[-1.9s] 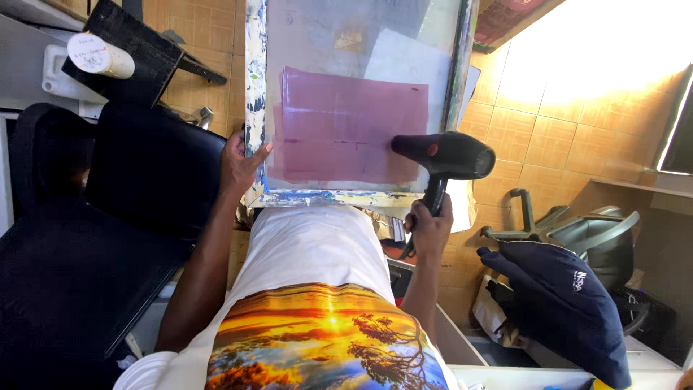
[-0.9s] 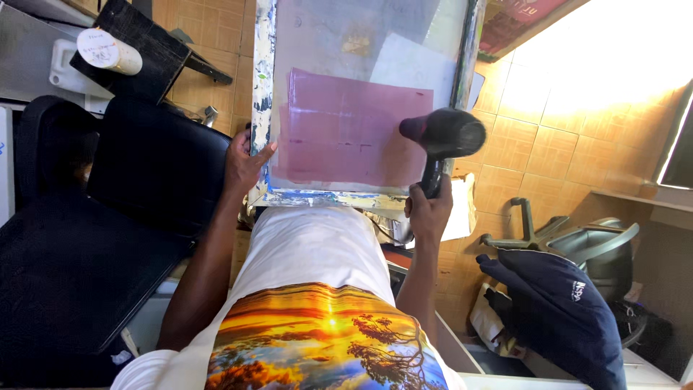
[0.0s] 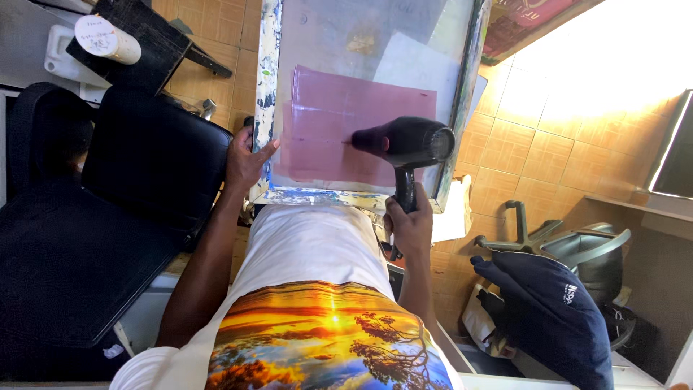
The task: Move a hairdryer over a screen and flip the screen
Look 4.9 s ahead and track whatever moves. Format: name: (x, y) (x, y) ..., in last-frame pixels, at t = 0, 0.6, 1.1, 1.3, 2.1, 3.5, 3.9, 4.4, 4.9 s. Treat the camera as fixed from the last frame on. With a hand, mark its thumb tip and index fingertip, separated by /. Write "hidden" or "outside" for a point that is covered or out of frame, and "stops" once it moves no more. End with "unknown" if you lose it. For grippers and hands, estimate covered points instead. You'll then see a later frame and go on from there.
black hairdryer: (412, 144) (393, 139) (351, 129) (347, 129) (431, 168) (334, 97) (383, 115) (433, 119) (359, 96)
left hand: (279, 140)/(266, 132) (280, 141)/(267, 132) (276, 139)/(264, 133) (274, 135)/(265, 130) (277, 140)/(265, 136) (277, 137)/(270, 128) (268, 132)/(264, 124) (278, 143)/(263, 128) (275, 143)/(264, 128)
right hand: (390, 202)/(395, 197) (376, 198)/(383, 194) (349, 193)/(354, 183) (347, 194)/(351, 183) (415, 222)/(421, 214) (333, 167)/(337, 150) (366, 178)/(376, 171) (403, 176)/(411, 174) (355, 163)/(364, 155)

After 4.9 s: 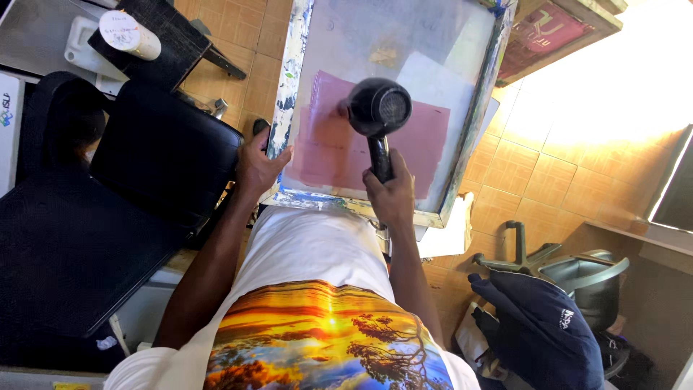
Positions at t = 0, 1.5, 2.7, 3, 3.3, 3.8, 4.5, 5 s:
black hairdryer: (377, 109) (381, 110) (412, 158) (403, 158) (407, 157) (400, 157) (348, 135) (383, 155)
left hand: (290, 148)/(281, 133) (283, 133)/(275, 124) (291, 142)/(275, 122) stops
right hand: (368, 174)/(377, 167) (366, 176)/(374, 169) (390, 212)/(395, 207) (390, 213)/(398, 210) (391, 214)/(400, 210) (386, 216)/(397, 210) (350, 197)/(356, 179) (370, 216)/(377, 206)

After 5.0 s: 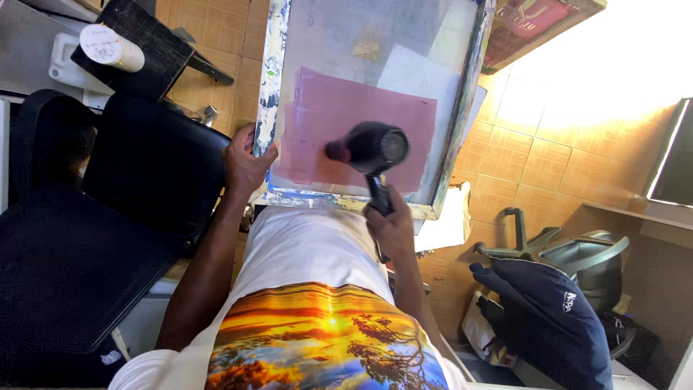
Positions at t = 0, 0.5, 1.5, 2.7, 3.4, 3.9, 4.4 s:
black hairdryer: (372, 149) (467, 162) (475, 102) (338, 76) (346, 79) (332, 121) (365, 142)
left hand: (277, 144)/(262, 126) (281, 140)/(255, 122) (262, 133)/(256, 119) (266, 133)/(257, 117) (264, 131)/(256, 117) (266, 131)/(257, 116) (277, 140)/(250, 113)
right hand: (364, 212)/(370, 201) (430, 211)/(437, 207) (435, 154)/(443, 151) (337, 151)/(341, 142) (341, 153)/(347, 145) (341, 188)/(344, 174) (362, 205)/(369, 195)

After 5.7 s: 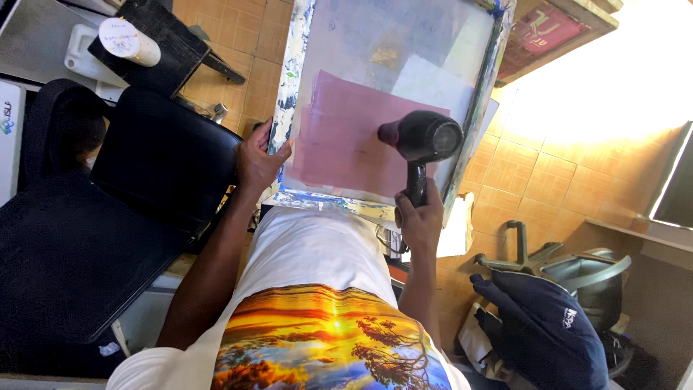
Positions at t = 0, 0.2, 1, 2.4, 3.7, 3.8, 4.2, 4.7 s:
black hairdryer: (426, 138) (414, 123) (426, 165) (654, 367) (387, 108) (382, 122) (366, 142) (410, 182)
framed printing screen with pink patch: (386, 97) (385, 97) (384, 100) (464, 136) (414, 127) stops
left hand: (291, 143)/(270, 118) (293, 143)/(273, 118) (292, 144)/(267, 117) (380, 197)/(416, 201) (315, 189)/(332, 163) (319, 199)/(338, 167) (310, 154)/(323, 137) (360, 158)/(362, 138)
right hand: (398, 195)/(405, 193) (390, 186)/(398, 182) (407, 224)/(411, 213) outside (377, 169)/(384, 157) (372, 180)/(379, 171) (360, 200)/(364, 186) (393, 234)/(399, 224)

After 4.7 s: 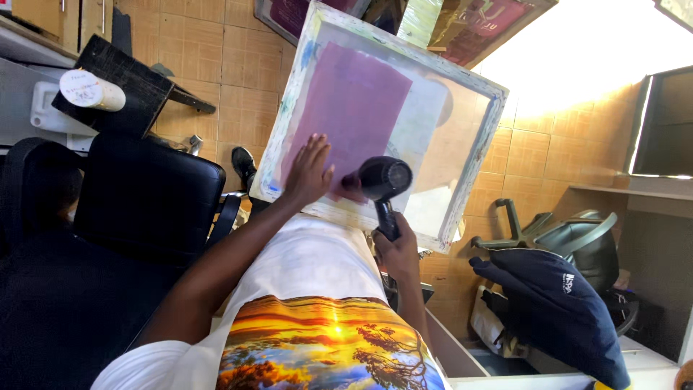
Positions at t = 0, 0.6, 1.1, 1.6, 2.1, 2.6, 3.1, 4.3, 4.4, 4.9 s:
black hairdryer: (382, 180) (403, 145) (384, 135) (384, 175) (402, 169) (428, 107) (427, 69) (342, 160) (341, 165) (319, 133)
left hand: (332, 166)/(330, 146) (348, 199)/(337, 162) (339, 194)/(328, 165) (328, 172)/(333, 162) (333, 171)/(335, 168) (333, 178)/(333, 169) (329, 185)/(323, 162) (282, 156)/(277, 137) (283, 155)/(278, 136) (268, 154)/(271, 130)
right hand: (375, 234)/(379, 222) (384, 198)/(389, 189) (373, 190)/(378, 184) (376, 228)/(378, 218) (387, 222)/(391, 213) (403, 162)/(410, 157) (404, 127)/(412, 120) (348, 213)/(350, 199) (348, 219)/(350, 205) (327, 190)/(328, 173)

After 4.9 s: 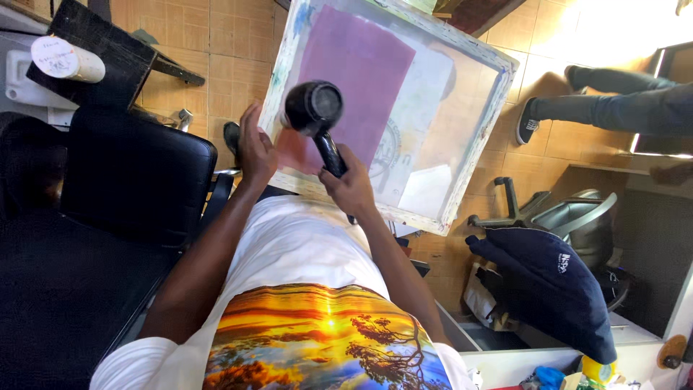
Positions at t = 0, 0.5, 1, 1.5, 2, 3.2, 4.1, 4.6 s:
black hairdryer: (313, 110) (323, 129) (405, 159) (433, 98) (426, 17) (351, 90) (356, 118) (384, 158)
left hand: (260, 132)/(261, 106) (276, 129)/(273, 111) (343, 157)/(324, 120) (333, 171)/(311, 135) (316, 171)/(290, 139) (322, 165)/(304, 139) (301, 161)/(309, 139) (317, 159)/(317, 140)
right hand: (322, 172)/(323, 154) (332, 192)/(333, 175) (391, 214)/(402, 199) (403, 153)/(412, 149) (400, 88)/(410, 81) (348, 154)/(352, 145) (353, 180)/(357, 170) (381, 214)/(382, 200)

